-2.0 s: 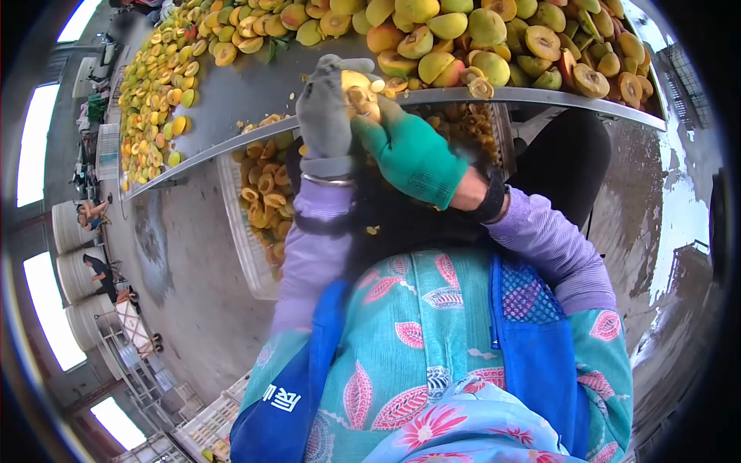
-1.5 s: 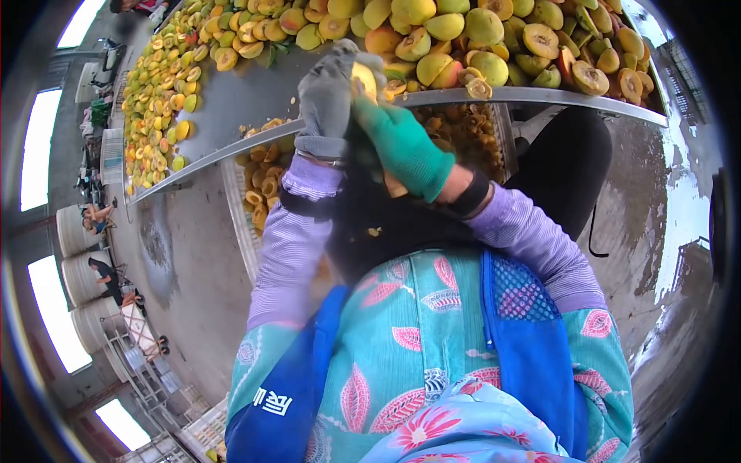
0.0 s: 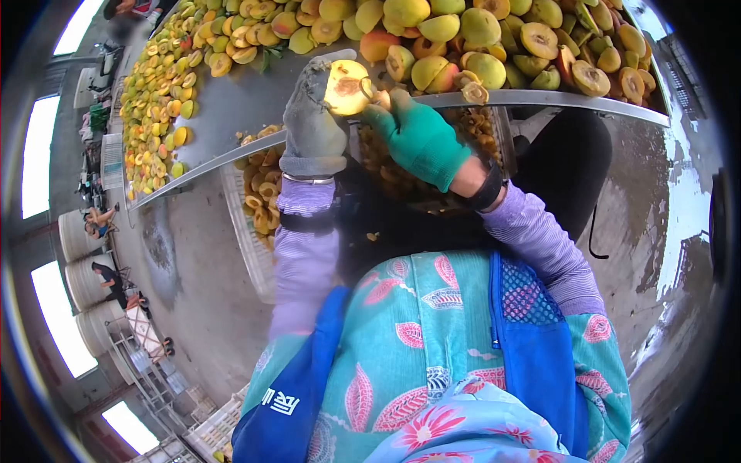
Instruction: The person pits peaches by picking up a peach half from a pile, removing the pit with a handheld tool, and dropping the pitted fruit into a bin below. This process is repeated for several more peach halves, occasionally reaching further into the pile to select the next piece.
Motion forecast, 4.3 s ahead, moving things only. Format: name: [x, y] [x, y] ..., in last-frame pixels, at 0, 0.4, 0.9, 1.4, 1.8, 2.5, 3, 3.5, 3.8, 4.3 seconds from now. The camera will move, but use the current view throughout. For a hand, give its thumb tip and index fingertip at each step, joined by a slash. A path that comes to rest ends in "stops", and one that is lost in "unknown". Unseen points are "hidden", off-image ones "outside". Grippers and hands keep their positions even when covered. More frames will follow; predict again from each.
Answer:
wooden-handled pitting tool: [380, 101] [370, 112] [383, 185] [397, 177] [393, 161] [386, 170] [421, 160] [381, 103] [374, 110] [377, 112]
yellow peach half: [347, 88] [360, 93] [373, 84] [378, 92] [377, 78] [359, 95] hidden hidden hidden hidden
yellow peach half: hidden hidden hidden hidden hidden hidden [360, 70] [364, 95] [361, 95] [372, 87]
left hand: [349, 84]/[346, 60] [345, 76]/[353, 68] [362, 55]/[367, 57] [375, 82]/[382, 65] [363, 53]/[379, 60] [328, 78]/[363, 79] [356, 75]/[352, 63] [347, 76]/[360, 71] [337, 71]/[363, 71] [358, 59]/[381, 69]
right hand: [369, 110]/[390, 110] [357, 123]/[379, 128] [356, 105]/[352, 136] [362, 111]/[360, 137] [359, 99]/[356, 124] [358, 118]/[356, 155] [398, 110]/[394, 129] [367, 118]/[390, 118] [363, 122]/[379, 125] [361, 114]/[368, 131]

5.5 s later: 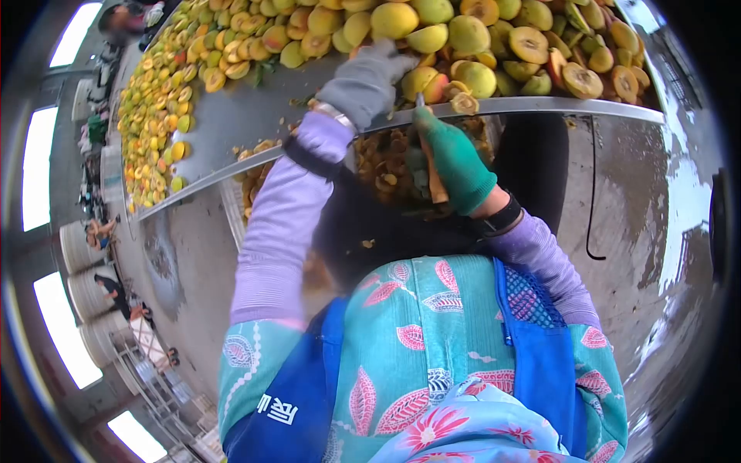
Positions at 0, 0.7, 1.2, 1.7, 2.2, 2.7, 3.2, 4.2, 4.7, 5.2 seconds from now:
wooden-handled pitting tool: [432, 168] [369, 117] [368, 134] [368, 127] [375, 135] [399, 198] [412, 182] [402, 99] [368, 117] [367, 118]
yellow-green peach half: [391, 69] [353, 107] [365, 116] [360, 109] [374, 113] [388, 104] [262, 190] hidden hidden hidden
red-blushed peach half: [363, 64] [363, 64] [363, 64] [363, 64] [363, 64] [363, 64] [363, 64] [355, 87] [354, 106] [358, 103]
left hand: [392, 82]/[407, 56] [312, 86]/[352, 83] [344, 82]/[357, 89] [331, 81]/[349, 85] [365, 73]/[373, 84] [401, 77]/[400, 76] [269, 164]/[263, 159] [351, 89]/[356, 65] [339, 91]/[345, 82] [327, 80]/[339, 77]
right hand: [420, 108]/[411, 133] [361, 134]/[384, 127] [356, 145]/[371, 147] [353, 139]/[374, 134] [358, 135]/[362, 151] [371, 122]/[367, 157] [385, 130]/[382, 162] [395, 103]/[404, 119] [356, 131]/[380, 132] [353, 124]/[366, 132]

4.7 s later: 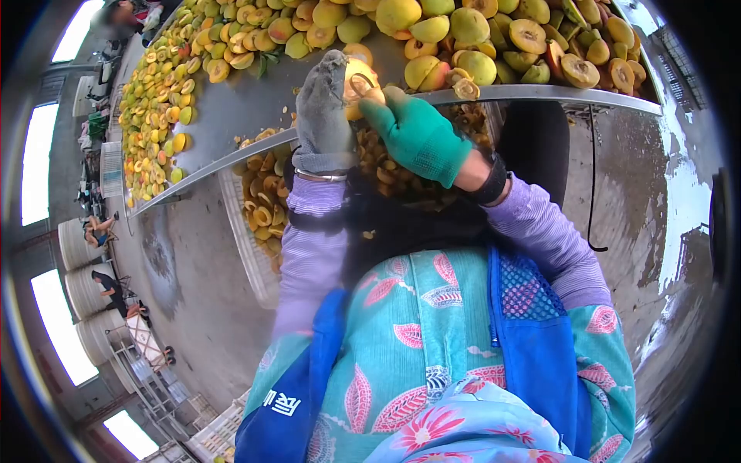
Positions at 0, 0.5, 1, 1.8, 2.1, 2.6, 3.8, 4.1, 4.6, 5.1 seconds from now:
wooden-handled pitting tool: [373, 97] [371, 98] [379, 100] [366, 175] [405, 164] [383, 95] [396, 150] [402, 163] [429, 124] [363, 87]
red-blushed peach half: [359, 86] [364, 80] [373, 89] [266, 154] hidden hidden hidden hidden hidden hidden
orange-yellow peach half: [358, 54] [358, 54] [358, 54] [358, 54] [358, 54] [368, 83] [389, 84] [272, 160] hidden hidden
yellow peach half: hidden hidden hidden hidden hidden hidden hidden hidden [331, 11] [346, 78]
left hand: [345, 72]/[350, 66] [334, 58]/[345, 58] [362, 82]/[365, 70] [252, 148]/[278, 137] [336, 59]/[314, 56] [346, 66]/[364, 61] [389, 58]/[404, 77] [273, 146]/[284, 140] [346, 22]/[326, 5] [327, 57]/[352, 52]
right hand: [361, 109]/[384, 114] [358, 102]/[370, 113] [364, 107]/[372, 123] [342, 134]/[347, 174] [386, 115]/[381, 148] [374, 100]/[389, 109] [371, 90]/[359, 120] [384, 119]/[381, 154] [417, 76]/[416, 100] [353, 96]/[373, 105]

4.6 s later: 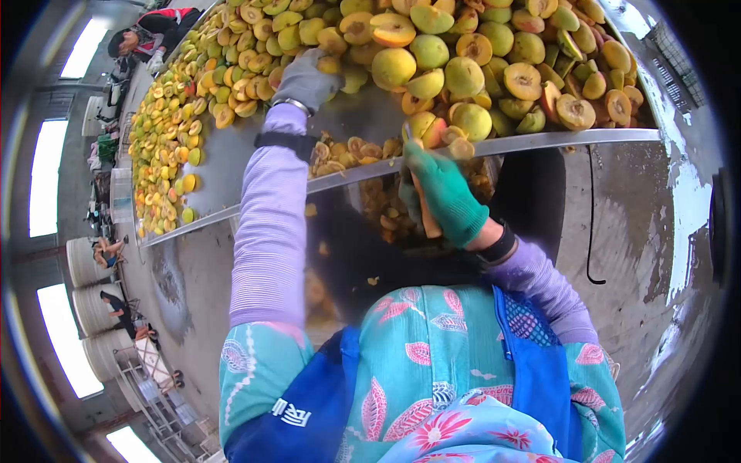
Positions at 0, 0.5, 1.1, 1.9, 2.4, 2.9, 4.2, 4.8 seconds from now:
wooden-handled pitting tool: [421, 197] [360, 158] [368, 165] [383, 221] [410, 237] [357, 172] [387, 230] [414, 224]
yellow peach half: [328, 66] [344, 151] [355, 150] [365, 155] [271, 248] hidden hidden hidden
red and yellow peach half: hidden [276, 160] [276, 160] [276, 160] [276, 160] [298, 161] [375, 166] hidden
left hand: [343, 78]/[323, 58] [323, 136]/[348, 120] [336, 134]/[349, 129] [360, 126]/[379, 145] [259, 201]/[257, 195] [271, 157]/[298, 137] [379, 149]/[389, 151] [271, 209]/[264, 205]
right hand: [410, 149]/[409, 173] [350, 171]/[370, 172] [357, 175]/[372, 180] [363, 172]/[358, 207] [386, 196]/[383, 225] [351, 182]/[361, 188] [369, 181]/[364, 212] [396, 185]/[388, 208]

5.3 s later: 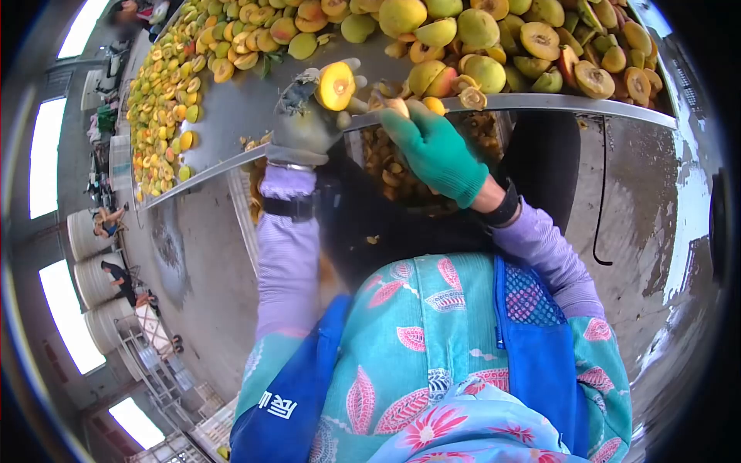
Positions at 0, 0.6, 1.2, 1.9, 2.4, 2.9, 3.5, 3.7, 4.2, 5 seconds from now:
wooden-handled pitting tool: [395, 109] [363, 123] [373, 129] [383, 165] [362, 195] [342, 187] [412, 159] [409, 151] [349, 113] [375, 127]
yellow-green peach half: [336, 86] [345, 111] [371, 108] [356, 89] [324, 124] [301, 123] hidden hidden hidden hidden
yellow peach half: hidden hidden hidden hidden hidden hidden [283, 29] [298, 49] [330, 105] [361, 113]
left hand: [322, 74]/[354, 65] [312, 84]/[358, 82] [348, 73]/[370, 82] [354, 64]/[374, 69] [302, 81]/[340, 95] [274, 94]/[316, 93] [317, 41]/[295, 40] [288, 39]/[302, 39] [318, 86]/[334, 74] [338, 100]/[345, 93]
right hand: [388, 113]/[396, 132] [356, 137]/[376, 137] [359, 128]/[364, 153] [358, 104]/[352, 141] [339, 142]/[340, 186] [324, 140]/[332, 182] [388, 106]/[384, 138] [387, 108]/[392, 132] [341, 124]/[357, 134] [366, 140]/[382, 143]

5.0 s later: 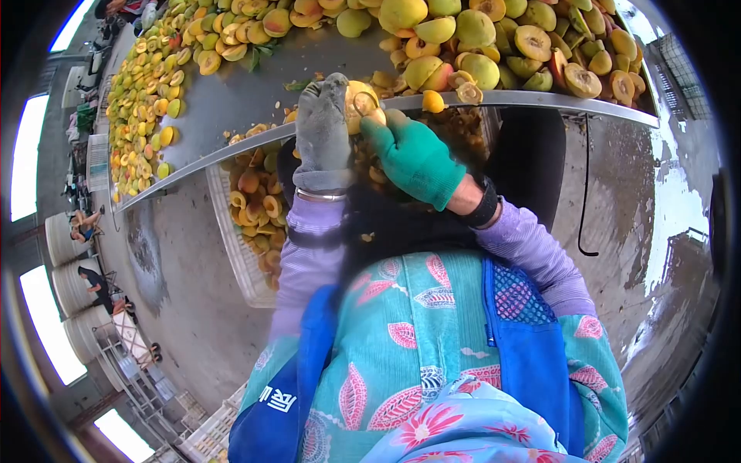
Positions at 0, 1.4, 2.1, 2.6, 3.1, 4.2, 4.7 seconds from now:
wooden-handled pitting tool: [375, 116] [387, 120] [388, 161] [405, 155] [413, 163] [372, 102] [390, 164]
yellow peach half: [360, 103] [382, 105] [380, 82] [395, 78] hidden hidden hidden
yellow peach half: hidden hidden hidden hidden hidden [357, 88] [384, 86]
left hand: [339, 88]/[345, 82] [379, 75]/[384, 71] [373, 65]/[375, 55] [401, 65]/[416, 54] [251, 146]/[246, 141] [353, 60]/[367, 60] [400, 62]/[401, 60]
right hand: [368, 127]/[380, 134] [381, 119]/[369, 150] [376, 100]/[358, 137] [384, 82]/[383, 120] [399, 116]/[395, 146] [362, 109]/[368, 120] [378, 89]/[362, 129]

